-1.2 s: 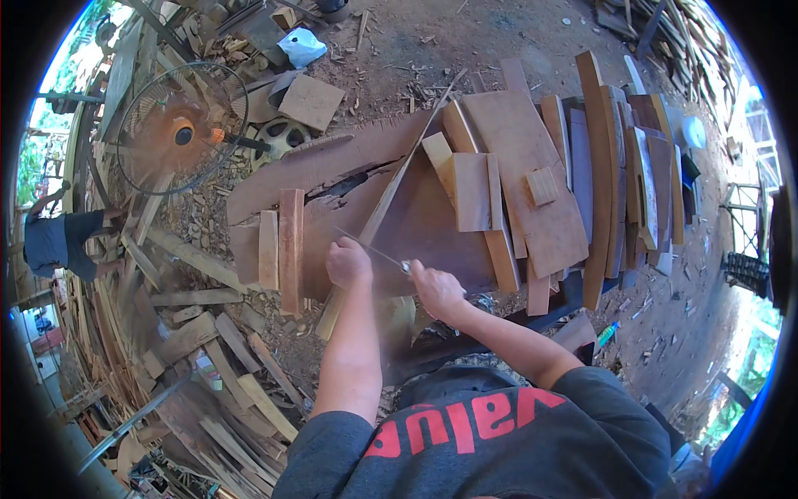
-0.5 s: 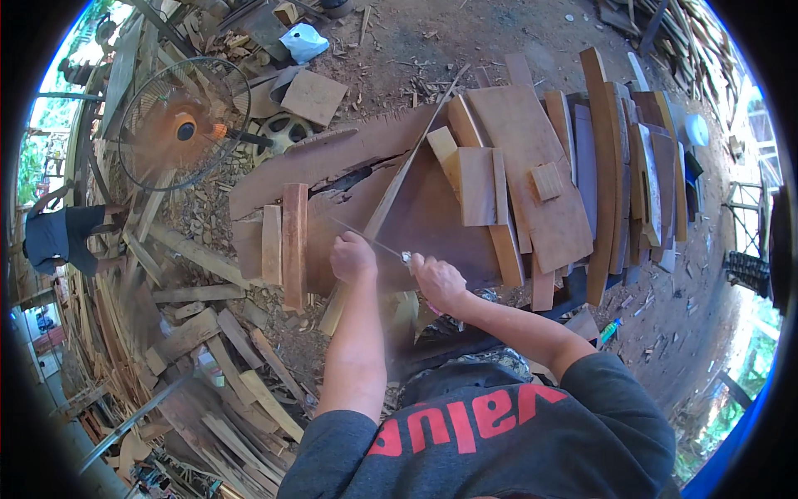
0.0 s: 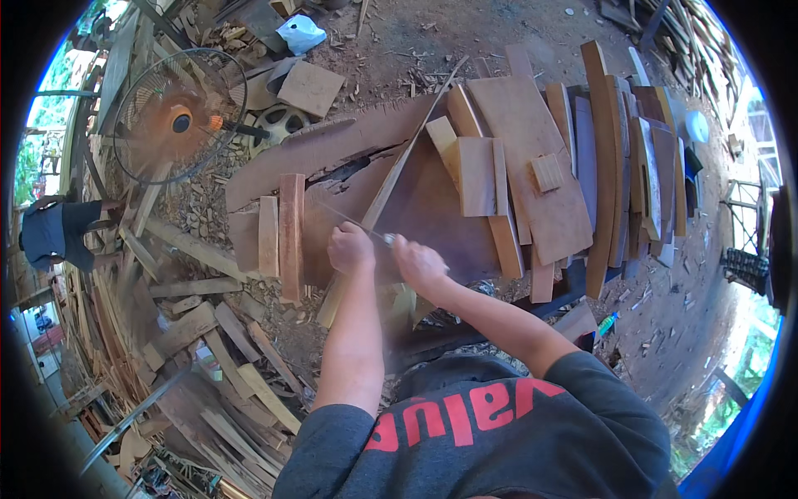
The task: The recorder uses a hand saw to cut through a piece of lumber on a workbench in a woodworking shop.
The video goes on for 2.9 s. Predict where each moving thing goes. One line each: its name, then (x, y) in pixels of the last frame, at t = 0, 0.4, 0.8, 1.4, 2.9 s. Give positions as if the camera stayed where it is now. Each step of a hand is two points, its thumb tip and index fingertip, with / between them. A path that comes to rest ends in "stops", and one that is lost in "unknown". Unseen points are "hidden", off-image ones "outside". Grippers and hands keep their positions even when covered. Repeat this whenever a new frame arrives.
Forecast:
right hand: (400, 253)/(402, 249) (397, 252)/(399, 248) (404, 258)/(405, 251) (403, 257)/(404, 253) (417, 260)/(418, 251)

